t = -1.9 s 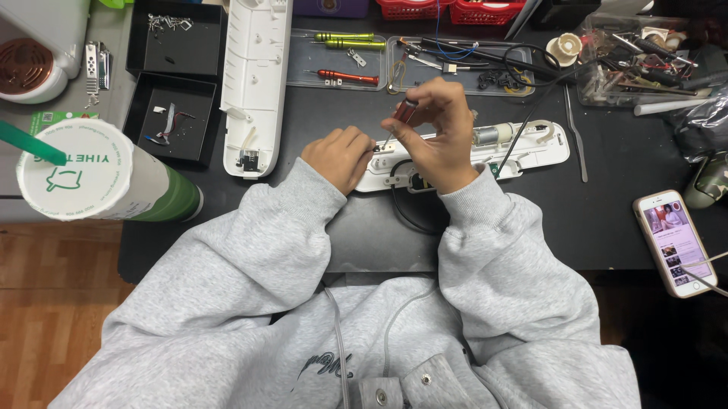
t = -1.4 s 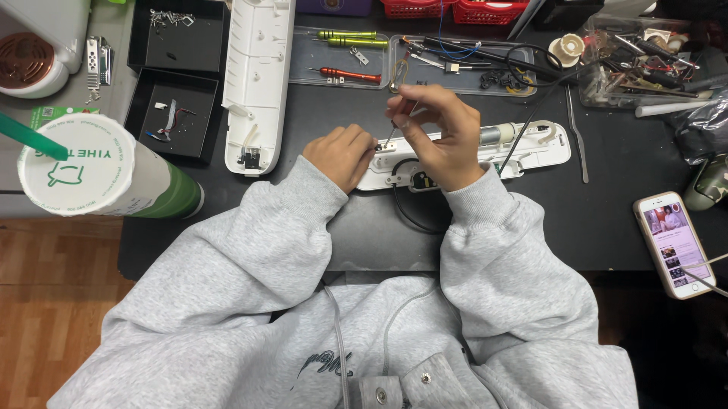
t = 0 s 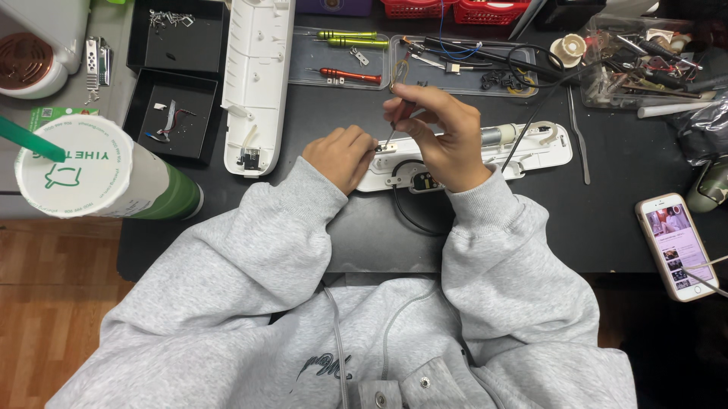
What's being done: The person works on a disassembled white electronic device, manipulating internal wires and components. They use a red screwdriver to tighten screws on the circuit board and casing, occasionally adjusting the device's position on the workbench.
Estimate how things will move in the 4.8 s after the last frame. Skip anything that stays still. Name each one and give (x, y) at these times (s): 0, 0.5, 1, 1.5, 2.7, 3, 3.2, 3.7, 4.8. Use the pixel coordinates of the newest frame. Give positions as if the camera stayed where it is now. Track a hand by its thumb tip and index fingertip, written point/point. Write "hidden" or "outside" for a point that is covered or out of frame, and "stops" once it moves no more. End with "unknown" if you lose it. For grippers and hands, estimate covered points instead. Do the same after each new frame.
red-handled screwdriver: (403, 110) (404, 110) (404, 109) (407, 100) (367, 54) (364, 54) hidden hidden (405, 140)
right hand: (394, 117)/(395, 84) (396, 119)/(400, 88) (391, 120)/(399, 91) (387, 110)/(408, 80) (371, 60)/(364, 59) (371, 56)/(370, 59) (371, 57)/(373, 59) (371, 56)/(367, 60) (404, 146)/(401, 141)

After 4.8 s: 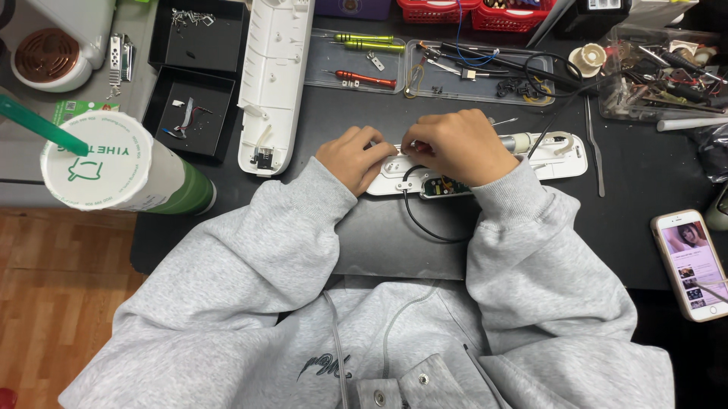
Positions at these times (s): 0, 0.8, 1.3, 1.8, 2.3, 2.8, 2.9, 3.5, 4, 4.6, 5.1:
red-handled screwdriver: (419, 147) (420, 148) (423, 146) (433, 139) (502, 120) (451, 155) (448, 159) (438, 160) hidden hidden hidden
left hand: (384, 158)/(390, 156) (384, 159)/(391, 156) (384, 158)/(391, 155) (385, 157)/(391, 155) (382, 155)/(391, 153) (385, 156)/(391, 155) (386, 157)/(391, 156) (396, 177)/(395, 161) (398, 169)/(397, 164) (399, 171)/(400, 171) (396, 169)/(392, 170)
right hand: (417, 152)/(414, 147) (410, 153)/(410, 144) (413, 152)/(411, 143) (419, 145)/(416, 137) (476, 116)/(478, 115) (434, 145)/(441, 148) (432, 148)/(438, 150) (430, 150)/(432, 147) (408, 155)/(415, 159) (401, 166)/(411, 168) (409, 148)/(419, 147)

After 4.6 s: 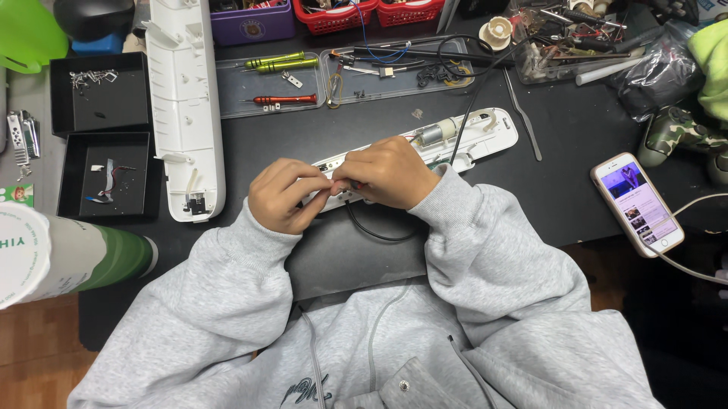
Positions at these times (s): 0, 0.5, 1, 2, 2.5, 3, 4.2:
red-handled screwdriver: hidden hidden (411, 9) (333, 74) (321, 85) hidden hidden
left hand: (330, 185)/(332, 185) (327, 183)/(325, 185) (310, 184)/(306, 189) (306, 175)/(305, 180) (292, 156)/(295, 157) (294, 160)/(292, 159) (311, 168)/(316, 164)
right hand: (329, 181)/(340, 180) (329, 163)/(340, 158) (395, 16)/(394, 11) (330, 83)/(313, 75) (320, 89)/(308, 87) (308, 82)/(310, 78) (296, 86)/(302, 77)

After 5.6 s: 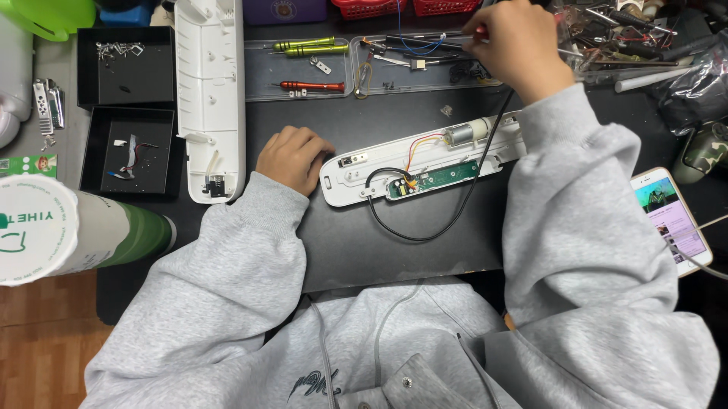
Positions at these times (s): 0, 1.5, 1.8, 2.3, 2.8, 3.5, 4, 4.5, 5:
red-handled screwdriver: (482, 34) (519, 7) (570, 36) (530, 92) (541, 100) (484, 148) (467, 167) (463, 174) (461, 177)
blue wire harness with ring terminals: (423, 43) outside (477, 15) (458, 72) (499, 81) (463, 122) (431, 138) (438, 145) (437, 144)
right hand: (471, 42)/(468, 32) (470, 0)/(469, 13) (514, 30)/(510, 10) (485, 92)/(468, 74) (497, 102)/(506, 91) (440, 149)/(448, 143) (435, 166)/(433, 159) (430, 176)/(431, 172) (434, 179)/(432, 173)

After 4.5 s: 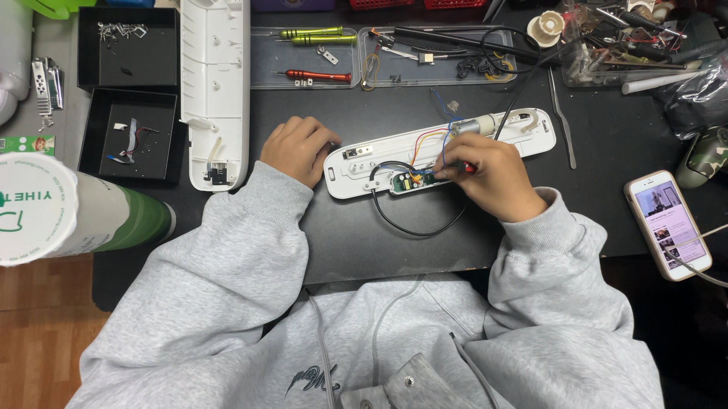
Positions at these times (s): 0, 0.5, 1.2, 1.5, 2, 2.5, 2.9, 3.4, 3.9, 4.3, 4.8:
red-handled screwdriver: (468, 168) (466, 171) (464, 170) (461, 170) (459, 173) (456, 171) (451, 167) (444, 163) (442, 164) (443, 157) (459, 149)
left hand: (326, 145)/(333, 143) (327, 144)/(333, 143) (327, 144)/(333, 142) (326, 143)/(334, 142) (326, 143)/(334, 142) (326, 143)/(334, 142) (327, 142)/(335, 141) (327, 141)/(335, 137) (328, 142)/(336, 135) (328, 143)/(336, 133) (327, 144)/(334, 120)
right hand: (435, 170)/(436, 165) (438, 173)/(436, 167) (437, 169)/(439, 167) (436, 168)/(441, 165) (438, 167)/(440, 165) (438, 167)/(441, 165) (437, 170)/(441, 164) (440, 169)/(447, 162) (442, 172)/(447, 159) (441, 170)/(450, 156) (458, 163)/(462, 148)

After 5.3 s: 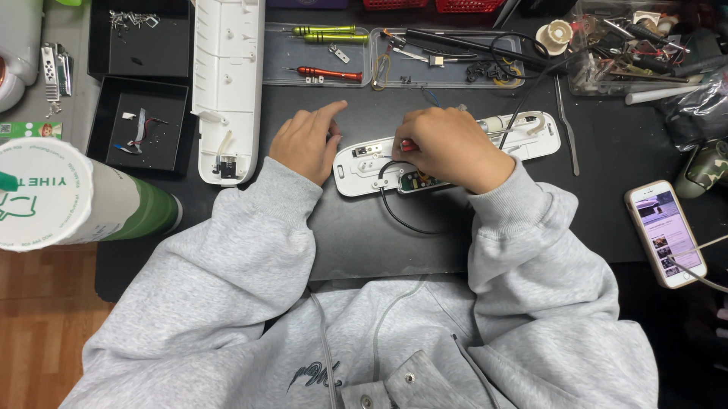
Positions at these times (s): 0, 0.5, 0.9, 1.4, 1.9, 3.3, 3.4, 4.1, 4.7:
blue wire harness with ring terminals: (438, 131) (437, 128) (436, 125) (441, 107) (440, 106) (440, 105) (440, 105) (438, 104) (434, 103)
left hand: (333, 137)/(341, 106) (346, 133)/(352, 109) (354, 136)/(359, 114) (357, 136)/(363, 117) (362, 140)/(369, 119) (381, 143)/(380, 139) (381, 143)/(379, 140) (379, 145)/(381, 141) (375, 147)/(371, 127)
right hand: (408, 155)/(402, 142) (407, 154)/(403, 144) (401, 154)/(389, 139) (400, 152)/(385, 140) (398, 150)/(385, 143) (399, 149)/(389, 142) (401, 150)/(389, 143) (403, 148)/(392, 136) (402, 150)/(391, 137)

